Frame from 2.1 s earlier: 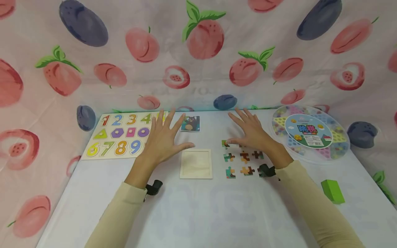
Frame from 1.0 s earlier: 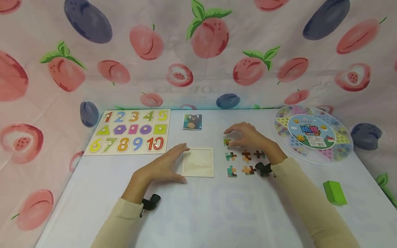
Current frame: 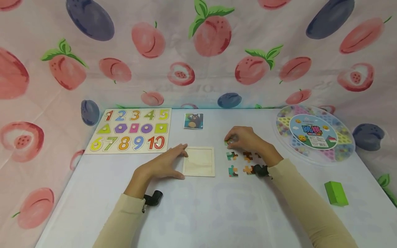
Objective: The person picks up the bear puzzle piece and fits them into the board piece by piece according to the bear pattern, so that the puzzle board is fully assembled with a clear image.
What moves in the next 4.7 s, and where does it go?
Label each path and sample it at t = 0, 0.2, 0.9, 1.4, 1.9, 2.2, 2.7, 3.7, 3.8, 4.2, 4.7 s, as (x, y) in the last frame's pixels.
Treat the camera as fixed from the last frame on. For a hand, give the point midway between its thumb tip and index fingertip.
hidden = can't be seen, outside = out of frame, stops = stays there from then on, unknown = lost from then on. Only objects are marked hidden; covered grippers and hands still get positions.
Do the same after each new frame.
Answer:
green corner jigsaw piece: (229, 142) (229, 141) (222, 141) (205, 147) (196, 152) (193, 152) (190, 150) (193, 148) stops
left hand: (188, 167) (188, 167) (188, 167) (187, 167) (187, 166) (187, 166) (189, 162) (192, 158) (192, 158) unknown
right hand: (227, 145) (226, 145) (222, 142) (208, 147) (197, 152) (195, 153) (193, 151) (195, 148) (195, 148) (202, 143) (229, 132)

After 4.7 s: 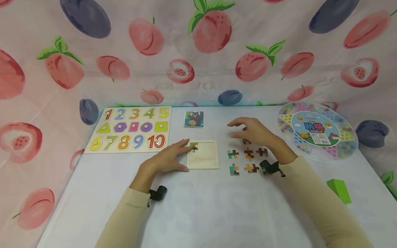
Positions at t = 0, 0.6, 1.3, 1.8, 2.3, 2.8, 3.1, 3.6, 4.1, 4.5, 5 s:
bear face jigsaw piece: (247, 141) (247, 141) (247, 141) (246, 140) (244, 137) (232, 134) (222, 137) (205, 144) (200, 144) stops
right hand: (230, 131) (249, 137) (249, 141) (248, 142) (245, 138) (234, 135) (225, 138) (208, 143) (202, 144) stops

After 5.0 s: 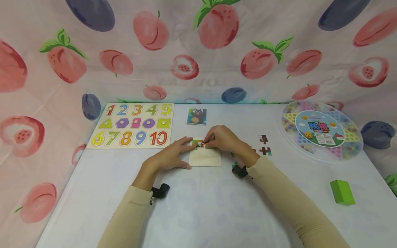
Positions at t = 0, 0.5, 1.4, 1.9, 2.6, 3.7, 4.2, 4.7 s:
right hand: (205, 145) (206, 145) (206, 144) (207, 144) (253, 128) (260, 140) (259, 139) (257, 137)

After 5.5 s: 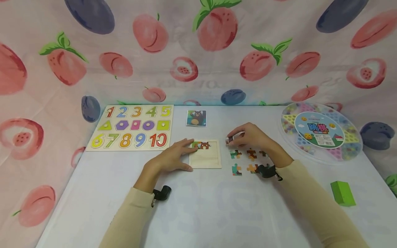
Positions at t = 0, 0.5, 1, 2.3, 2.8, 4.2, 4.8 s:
dark brown corner jigsaw piece: (230, 141) (215, 142) (212, 144) stops
right hand: (230, 141) (215, 142) (212, 144) (212, 147) (212, 147) (236, 155) (236, 156)

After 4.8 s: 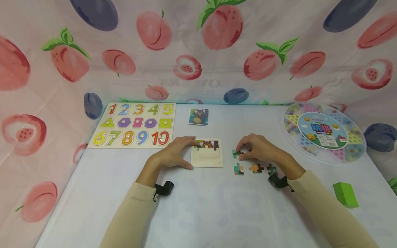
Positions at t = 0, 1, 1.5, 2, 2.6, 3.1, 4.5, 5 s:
teal edge jigsaw piece: (237, 154) (222, 144) (209, 151) (200, 152) stops
right hand: (238, 156) (225, 144) (212, 151) (203, 152) (199, 152) (200, 153) (212, 147) (246, 139)

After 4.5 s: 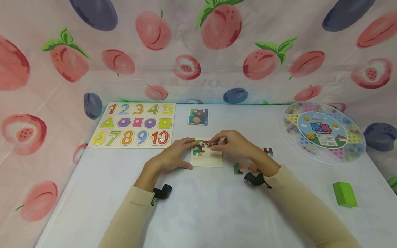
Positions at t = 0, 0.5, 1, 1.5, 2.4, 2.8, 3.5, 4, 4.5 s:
brown and orange jigsaw piece: (253, 153) (253, 153) (253, 153) (253, 154) (253, 153) (252, 151) (241, 146) (225, 142) (210, 147)
right hand: (211, 146) (246, 138) (255, 149) (251, 154) (251, 154) (250, 152) (241, 145) (225, 141) (210, 146)

